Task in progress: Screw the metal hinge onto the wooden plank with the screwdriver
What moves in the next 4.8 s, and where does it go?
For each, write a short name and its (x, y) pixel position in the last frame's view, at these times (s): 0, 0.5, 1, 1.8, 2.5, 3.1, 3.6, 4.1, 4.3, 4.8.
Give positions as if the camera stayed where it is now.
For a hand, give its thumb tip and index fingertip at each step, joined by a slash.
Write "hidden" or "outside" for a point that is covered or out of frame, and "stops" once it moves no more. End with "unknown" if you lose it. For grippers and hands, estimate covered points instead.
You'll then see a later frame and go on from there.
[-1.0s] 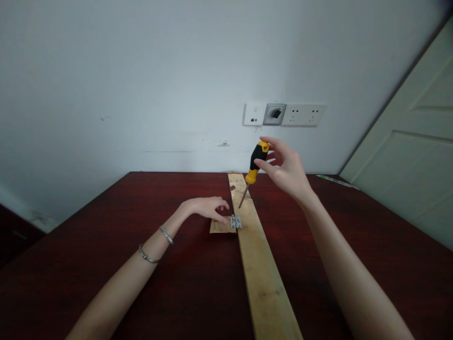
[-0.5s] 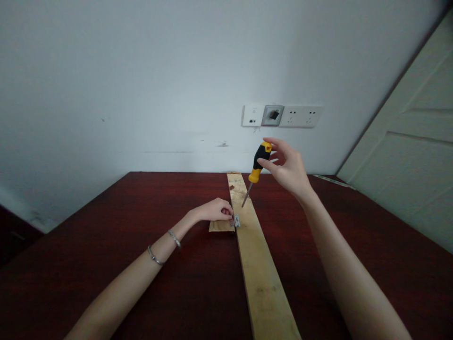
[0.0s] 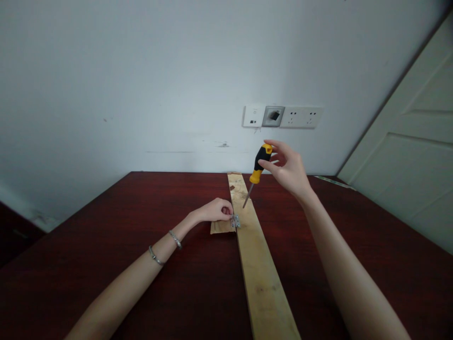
yellow and black screwdriver: (258, 171) (246, 182) (241, 187) (241, 188) (241, 188) (246, 185) (248, 186) (248, 185) (249, 184) (245, 186)
small silver screw: (233, 217) (233, 218) (232, 218) (232, 217) (232, 213) (168, 202) (166, 204) stops
left hand: (230, 219)/(231, 217) (229, 220)/(231, 217) (229, 220)/(232, 217) (230, 219)/(232, 217) (228, 212)/(229, 211) (167, 200)/(168, 202) unknown
right hand: (260, 162)/(263, 142) (247, 173)/(247, 156) (244, 181)/(242, 164) (244, 182)/(241, 165) (244, 182)/(242, 164) (248, 177)/(249, 158) (250, 176)/(251, 156) (251, 176)/(251, 156) (251, 173)/(252, 153) (247, 178)/(247, 159)

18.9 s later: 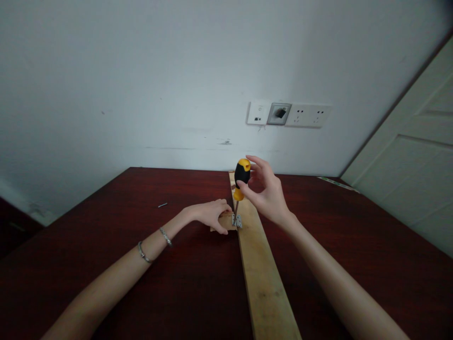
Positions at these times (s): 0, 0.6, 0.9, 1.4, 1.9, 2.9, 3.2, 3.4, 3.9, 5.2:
yellow and black screwdriver: (239, 187) (249, 180) (254, 178) (262, 175) (263, 175) (248, 183) (244, 188) (243, 189) (243, 190) (273, 171)
small silver screw: (234, 222) (234, 224) (234, 224) (235, 224) (235, 225) (236, 225) (235, 225) (236, 226) (235, 225) (162, 200)
left hand: (226, 236)/(231, 216) (225, 242)/(233, 214) (229, 226)/(233, 215) (229, 226)/(237, 228) (235, 229)/(237, 230) (231, 227)/(235, 227) (231, 227)/(235, 228) (231, 228)/(234, 228) (230, 223)/(233, 222) (163, 200)/(162, 200)
right hand: (241, 183)/(245, 159) (251, 175)/(259, 150) (255, 173)/(265, 147) (263, 168)/(274, 143) (265, 168)/(276, 142) (248, 178)/(255, 156) (244, 183)/(248, 162) (243, 184)/(247, 164) (242, 184)/(247, 165) (274, 165)/(289, 137)

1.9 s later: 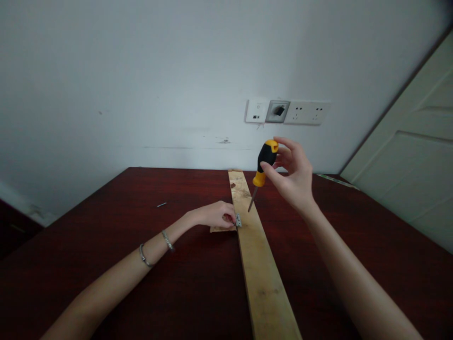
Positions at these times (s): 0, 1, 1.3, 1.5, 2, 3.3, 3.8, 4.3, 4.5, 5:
yellow and black screwdriver: (261, 173) (246, 181) (242, 186) (242, 187) (242, 188) (271, 169) (273, 168) (257, 175) (251, 178) (248, 181)
small silver screw: (234, 223) (235, 223) (235, 224) (235, 225) (234, 223) (161, 200) (159, 201) (163, 199) stops
left hand: (234, 227)/(236, 228) (231, 225)/(235, 226) (231, 226)/(234, 226) (230, 226)/(233, 226) (229, 222)/(233, 221) (162, 199)/(161, 200) (162, 199)/(163, 197) (225, 221)/(233, 198) (236, 235)/(240, 210) (230, 240)/(232, 215)
right hand: (263, 165)/(274, 139) (247, 176)/(253, 154) (242, 181)/(246, 160) (242, 182)/(245, 162) (241, 183)/(245, 163) (272, 163)/(287, 134) (274, 161)/(289, 133) (257, 169)/(266, 148) (251, 172)/(259, 152) (248, 175)/(254, 155)

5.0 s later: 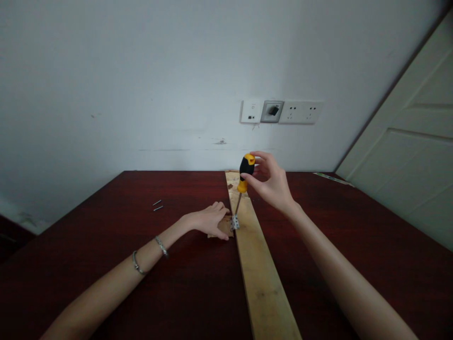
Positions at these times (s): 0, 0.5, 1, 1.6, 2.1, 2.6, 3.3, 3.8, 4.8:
right hand: (243, 175)/(249, 155) (243, 176)/(248, 157) (241, 177)/(246, 157) (235, 182)/(242, 161) (235, 182)/(242, 163) (235, 181)/(243, 161) (235, 181)/(242, 163) (243, 179)/(242, 156) (241, 177)/(238, 159)

